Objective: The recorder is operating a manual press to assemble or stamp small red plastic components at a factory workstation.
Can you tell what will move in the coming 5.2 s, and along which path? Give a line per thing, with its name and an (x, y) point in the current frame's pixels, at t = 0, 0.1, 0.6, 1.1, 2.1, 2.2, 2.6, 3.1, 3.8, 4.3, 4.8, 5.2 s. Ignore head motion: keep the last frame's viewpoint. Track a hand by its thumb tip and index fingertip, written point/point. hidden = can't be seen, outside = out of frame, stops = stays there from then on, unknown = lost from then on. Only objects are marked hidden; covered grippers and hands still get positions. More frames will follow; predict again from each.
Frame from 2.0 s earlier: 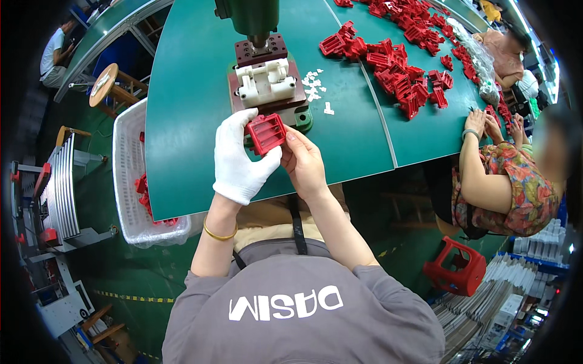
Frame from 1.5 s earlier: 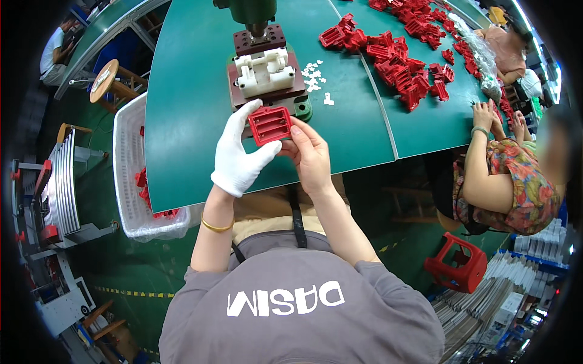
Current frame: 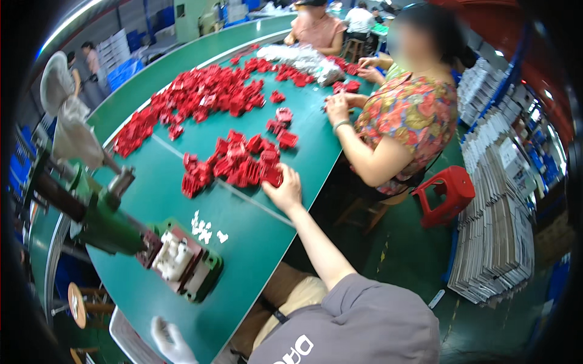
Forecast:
red plastic battery housing: (272, 177) (272, 179) (242, 232) (241, 233) (229, 266) (230, 270) (222, 284) (219, 292) (180, 281) (182, 278) (165, 255) (166, 257)
left hand: (170, 327)/(157, 319) (203, 315)/(194, 301) (242, 293)/(232, 270) (241, 279)/(240, 259) (231, 283)/(209, 256) (231, 285)/(209, 261) (230, 297)/(207, 273) (236, 301)/(209, 279) (196, 289)/(168, 269) (195, 286)/(168, 266) (171, 260)/(155, 246) (173, 263)/(159, 250)
right hand: (266, 183)/(279, 166) (266, 188)/(277, 171) (252, 248)/(244, 225) (250, 251)/(243, 224) (237, 281)/(223, 253) (239, 284)/(222, 257) (238, 295)/(221, 262) (237, 295)/(219, 268) (200, 280)/(182, 254) (200, 277)/(183, 253) (207, 256)/(200, 249) (203, 248)/(198, 245)

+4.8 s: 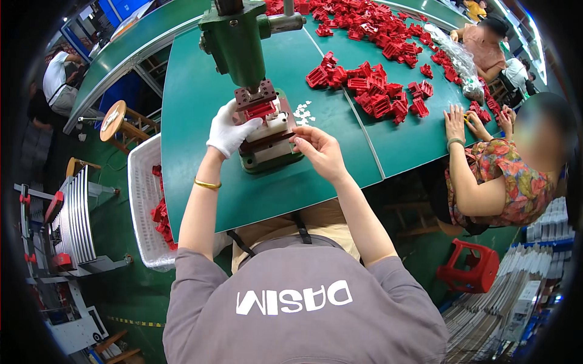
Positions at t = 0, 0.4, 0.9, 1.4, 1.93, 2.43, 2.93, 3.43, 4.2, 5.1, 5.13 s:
red plastic battery housing: (261, 111) (263, 113) (264, 118) (264, 118) (264, 118) (264, 118) (264, 118) (264, 111) (246, 150) (268, 161) (269, 162)
cloth-wrapped press lever: hidden hidden hidden hidden (334, 124) (328, 132) (329, 20) outside outside stops
left hand: (260, 121)/(251, 101) (260, 123)/(255, 105) (259, 138)/(236, 110) (258, 181)/(244, 156) (280, 191)/(271, 169) (283, 192)/(274, 169) (260, 168)/(246, 144) (270, 122)/(262, 100) (258, 164)/(241, 134) (276, 176)/(257, 141) (277, 177)/(257, 142)

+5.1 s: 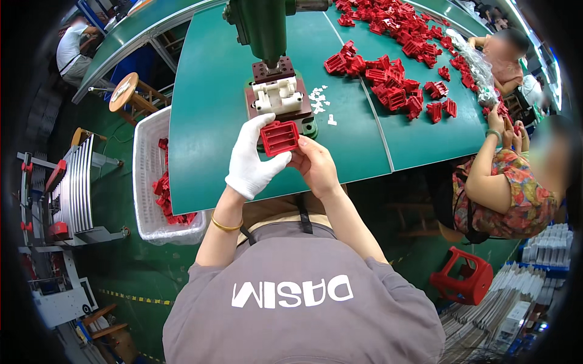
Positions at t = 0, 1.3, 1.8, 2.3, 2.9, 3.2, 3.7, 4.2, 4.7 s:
red plastic battery housing: (334, 64) (336, 67) (333, 66) (321, 129) (279, 153) (290, 158) (289, 148) (333, 161) (333, 159)
left hand: (286, 155)/(270, 117) (157, 182)/(142, 184) (187, 156)/(174, 144) (305, 141)/(300, 121) (278, 159)/(272, 135) (290, 175)/(280, 142) (284, 164)/(273, 135) (323, 183)/(327, 150) (322, 183)/(327, 151)
right hand: (302, 138)/(285, 132) (335, 69)/(344, 60) (342, 63)/(341, 59) (332, 114)/(329, 108) (293, 169)/(298, 139) (295, 171)/(298, 143) unknown

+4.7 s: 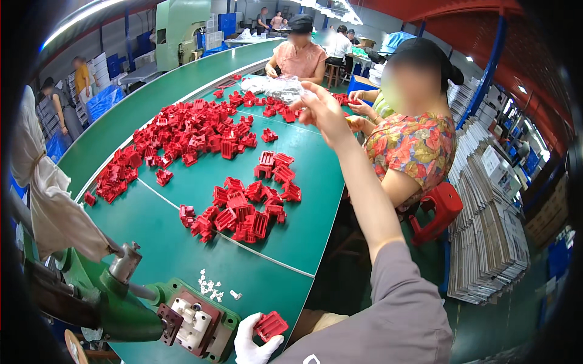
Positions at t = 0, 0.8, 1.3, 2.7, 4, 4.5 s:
red plastic battery housing: (271, 327) (275, 333) (278, 334) (279, 332) outside outside
cloth-wrapped press lever: (41, 173) (41, 173) (41, 173) (41, 173) (106, 230) (99, 244)
left hand: (282, 338)/(258, 316) (286, 340)/(262, 317) (287, 342)/(264, 318) (289, 341)/(265, 318) (194, 321)/(168, 311) (192, 320)/(173, 310)
right hand: (308, 94)/(302, 87) (287, 190)/(284, 190) (280, 241)/(278, 239) (278, 244)/(279, 243) unknown

